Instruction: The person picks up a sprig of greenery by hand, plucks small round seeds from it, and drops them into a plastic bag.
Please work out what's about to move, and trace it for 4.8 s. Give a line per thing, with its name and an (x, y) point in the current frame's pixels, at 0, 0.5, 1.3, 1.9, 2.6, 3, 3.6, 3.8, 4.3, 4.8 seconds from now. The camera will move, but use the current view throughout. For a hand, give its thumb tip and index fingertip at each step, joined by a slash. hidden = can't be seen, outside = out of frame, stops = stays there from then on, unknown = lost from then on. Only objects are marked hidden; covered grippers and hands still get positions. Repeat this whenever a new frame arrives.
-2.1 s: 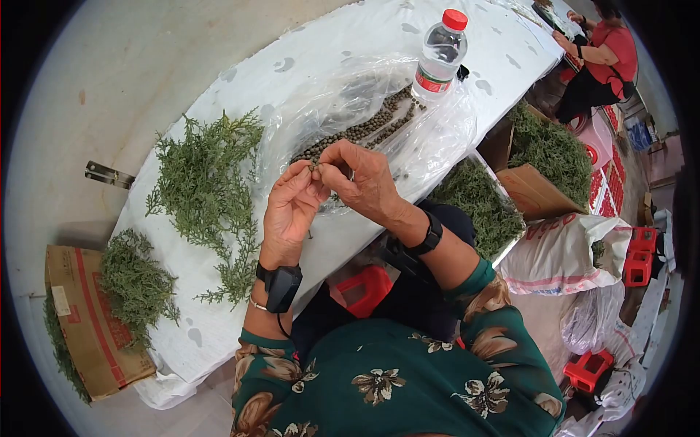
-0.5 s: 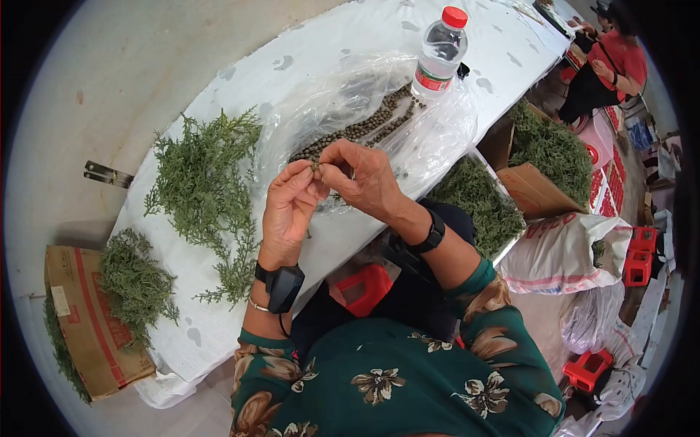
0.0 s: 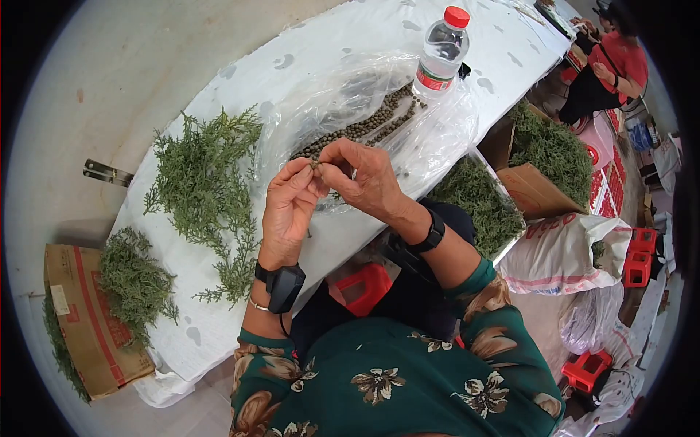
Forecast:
green cypress sprig: (327, 186) (328, 186) (338, 194) stops

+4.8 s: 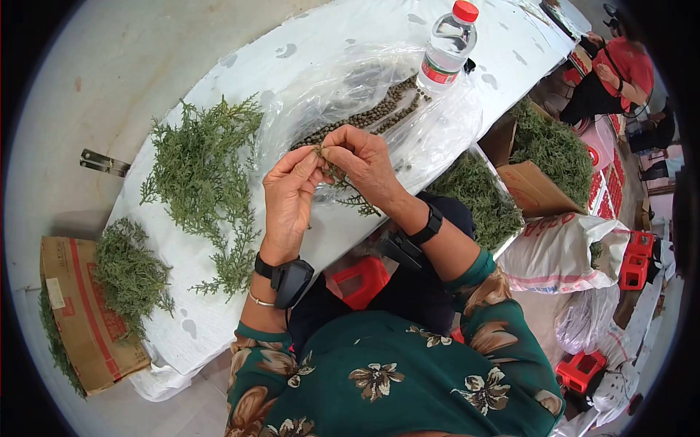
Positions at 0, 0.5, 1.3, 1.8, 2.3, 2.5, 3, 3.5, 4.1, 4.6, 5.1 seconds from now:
green cypress sprig: (341, 184) (342, 184) (342, 187) (344, 190) (345, 189) (347, 190) (347, 189) (347, 190) (344, 191) (337, 167) (262, 247)
left hand: (308, 156)/(314, 146) (311, 156)/(317, 147) (311, 158)/(314, 148) (312, 161)/(315, 151) (315, 162)/(317, 150) (315, 162)/(318, 152) (312, 158)/(315, 147) (317, 160)/(319, 151) (319, 161)/(321, 153) (328, 170)/(317, 139) (242, 241)/(229, 217)
right hand: (329, 150)/(326, 152) (330, 150)/(329, 152) (330, 154)/(329, 155) (332, 156)/(331, 157) (333, 156)/(331, 159) (333, 157)/(332, 158) (331, 154)/(329, 154) (334, 156)/(333, 157) (334, 159)/(334, 158) (330, 130)/(326, 125) (253, 218)/(244, 209)

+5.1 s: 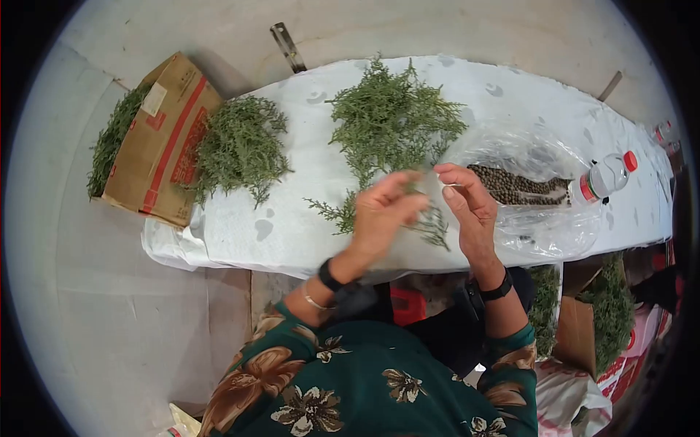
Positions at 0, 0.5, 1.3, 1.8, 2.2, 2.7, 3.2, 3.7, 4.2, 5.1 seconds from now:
green cypress sprig: hidden (356, 214) (386, 201) (446, 209) (465, 196) (541, 192) (512, 196) (508, 215) (502, 222) (502, 226)
left hand: (421, 199)/(418, 175) (182, 119)/(179, 119) (389, 211)/(390, 198) (440, 209)/(448, 199) (458, 211)/(464, 192) (438, 217)/(444, 190) (510, 195)/(505, 187) (501, 189)/(506, 186) stops
right hand: (449, 191)/(445, 180) (469, 188)/(466, 175) (470, 206)/(472, 195) (472, 201)/(467, 178) (489, 192)/(483, 181) (560, 184)/(554, 182) (520, 194)/(528, 191) (517, 193)/(511, 182) (514, 195)/(509, 186) (513, 194)/(510, 190)

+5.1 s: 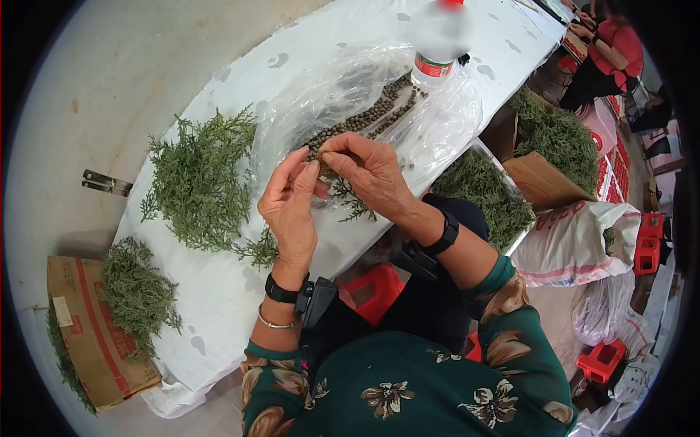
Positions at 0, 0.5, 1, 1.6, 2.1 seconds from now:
green cypress sprig: (348, 193) (365, 192) (386, 189) (378, 194) (372, 194)
left hand: (312, 166)/(312, 156) (287, 158)/(286, 151) (302, 163)/(303, 149) (310, 158)/(310, 150) (303, 175)/(304, 166)
right hand: (331, 156)/(326, 154) (346, 150)/(344, 147) (373, 143)/(371, 145) (353, 153)/(355, 152) (350, 153)/(350, 153)

